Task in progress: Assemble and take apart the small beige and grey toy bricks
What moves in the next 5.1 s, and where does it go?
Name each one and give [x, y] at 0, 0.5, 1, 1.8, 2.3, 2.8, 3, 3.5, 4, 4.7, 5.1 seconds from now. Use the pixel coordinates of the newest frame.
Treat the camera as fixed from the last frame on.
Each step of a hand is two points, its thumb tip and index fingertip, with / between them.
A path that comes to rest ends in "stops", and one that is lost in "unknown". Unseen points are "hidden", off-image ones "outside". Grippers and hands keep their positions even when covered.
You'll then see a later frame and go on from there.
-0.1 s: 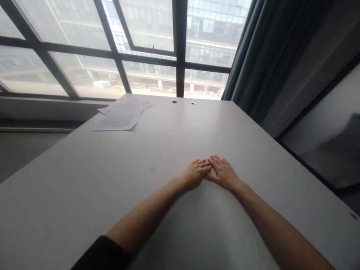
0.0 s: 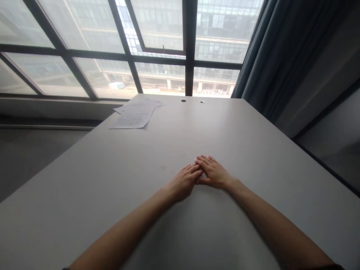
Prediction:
pile of small toy bricks: hidden [172, 194] [163, 183] [140, 177] [148, 165] [132, 171] [132, 171] [132, 171] [139, 167] [177, 164] [197, 162]
wide beige brick plate: [129, 179] [129, 179] [129, 179] [129, 179] [129, 179] [129, 179] [129, 179] [129, 179] hidden hidden [192, 170]
left hand: [200, 181]/[207, 172] [168, 212]/[167, 182] [160, 184]/[161, 173] [147, 189]/[141, 165] [151, 172]/[149, 159] [88, 169]/[83, 151] [165, 221]/[154, 170] [185, 253]/[195, 199] [147, 171]/[136, 158] [194, 170]/[193, 155] [189, 165]/[188, 152]
right hand: [197, 183]/[196, 162] [182, 236]/[177, 185] [160, 201]/[166, 172] [154, 185]/[153, 168] [156, 168]/[155, 158] [285, 175]/[261, 154] [298, 235]/[286, 166] [232, 254]/[211, 201] [196, 206]/[197, 173] [188, 177]/[190, 158] [200, 179]/[202, 156]

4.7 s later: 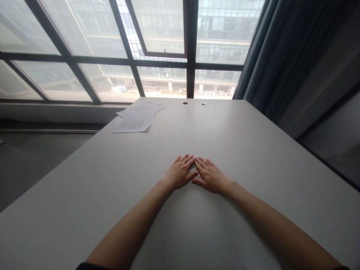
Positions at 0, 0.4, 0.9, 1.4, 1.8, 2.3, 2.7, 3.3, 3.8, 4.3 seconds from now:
pile of small toy bricks: [180, 169] [201, 167] [198, 166] [196, 165] [200, 165] stops
wide beige brick plate: hidden [195, 174] [192, 175] [192, 171] [189, 171] [186, 170] [199, 184] [198, 187] [205, 191] [200, 188]
left hand: [197, 173]/[196, 159] [192, 169]/[191, 155] [187, 180]/[190, 166] [187, 179]/[190, 169] [184, 176]/[185, 171] [182, 172]/[182, 171] [194, 185]/[195, 184] [191, 186]/[191, 182] [200, 203]/[206, 203] [194, 191]/[194, 189]
right hand: [192, 181]/[193, 161] [203, 183]/[205, 160] [200, 180]/[198, 161] [196, 174]/[196, 158] [206, 175]/[203, 161] [207, 174]/[204, 163] [205, 183]/[200, 183] [203, 194]/[204, 190] [208, 189]/[209, 187] [206, 191]/[204, 188]

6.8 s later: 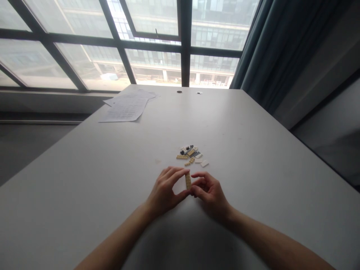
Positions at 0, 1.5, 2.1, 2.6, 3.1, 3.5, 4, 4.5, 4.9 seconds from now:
wide beige brick plate: [188, 181] [172, 181] stops
long thin beige brick plate: hidden [182, 156] [181, 159] [180, 159] [189, 177] [190, 178] [192, 177] [195, 185] [195, 180]
left hand: [189, 187]/[190, 172] [176, 163]/[179, 156] [178, 159]/[179, 159] [177, 157]/[179, 159] [184, 176]/[189, 174] [186, 176]/[191, 171] [187, 178]/[187, 179] [197, 194]/[193, 192] [194, 188]/[193, 185]
right hand: [192, 189]/[193, 178] [192, 189]/[190, 182] [192, 190]/[189, 183] [193, 185]/[191, 181] [192, 184]/[194, 182] [191, 187]/[195, 181] [199, 176]/[201, 172] [199, 176]/[195, 175] [199, 176]/[197, 173]

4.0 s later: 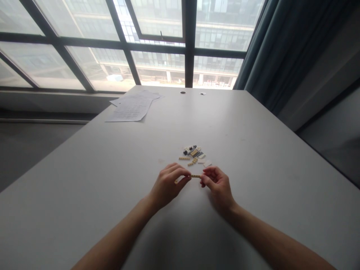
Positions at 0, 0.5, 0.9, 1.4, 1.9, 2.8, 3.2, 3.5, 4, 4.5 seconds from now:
long thin beige brick plate: [196, 176] [199, 184] [199, 179] [194, 177] [194, 177] [193, 180] [194, 181] [194, 180] [190, 182] [181, 181]
left hand: [191, 177]/[191, 178] [200, 193]/[196, 191] [197, 187]/[196, 184] [189, 174]/[187, 176] [189, 174]/[186, 179] [190, 175]/[191, 176] [192, 176]/[193, 176] [183, 168]/[186, 165] [175, 190]/[177, 170] [175, 188]/[177, 173]
right hand: [202, 176]/[204, 172] [202, 176]/[198, 175] [202, 176]/[200, 173] [200, 179]/[198, 182] [201, 179]/[200, 182] [195, 189]/[195, 177] [194, 192]/[193, 172] [194, 190]/[195, 172] [190, 191]/[190, 173] [182, 191]/[180, 173]

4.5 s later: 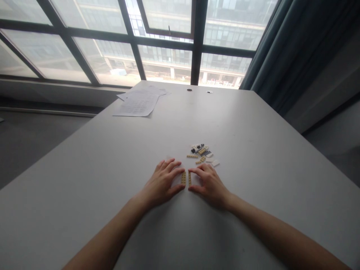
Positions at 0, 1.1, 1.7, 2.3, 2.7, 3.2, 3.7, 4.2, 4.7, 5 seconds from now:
long thin beige brick plate: [192, 157] [192, 157] [192, 157] [192, 157] [192, 157] [192, 155] [197, 172] [199, 177] [201, 179] [204, 183]
left hand: [183, 185]/[185, 171] [185, 187]/[186, 172] [184, 188]/[185, 172] [184, 187]/[185, 172] [184, 178]/[184, 164] [187, 155]/[188, 157] [191, 173]/[193, 172] [193, 178]/[193, 178] [195, 179]/[193, 185] [203, 189]/[199, 193]
right hand: [190, 188]/[189, 171] [187, 188]/[189, 174] [190, 187]/[189, 174] [190, 186]/[190, 177] [193, 181]/[192, 175] [198, 174]/[197, 167] [202, 170]/[202, 175] [206, 177]/[203, 175] [208, 174]/[207, 184] [209, 173]/[208, 182]

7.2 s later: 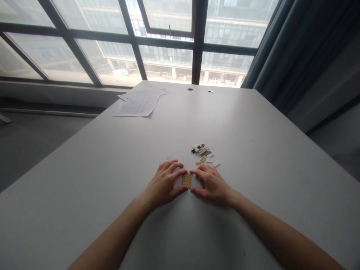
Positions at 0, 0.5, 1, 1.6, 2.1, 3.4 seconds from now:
short beige brick plate: [199, 163] [199, 163] [199, 163] [199, 163] hidden [210, 185]
left hand: [187, 188]/[188, 173] [187, 188]/[188, 173] [186, 188]/[188, 173] [189, 181]/[189, 169] [200, 159]/[198, 163] [206, 183]/[208, 186]
right hand: [193, 190]/[189, 173] [191, 188]/[189, 173] [191, 188]/[189, 172] [221, 174]/[217, 169] [221, 173]/[218, 170] [214, 190]/[210, 192]

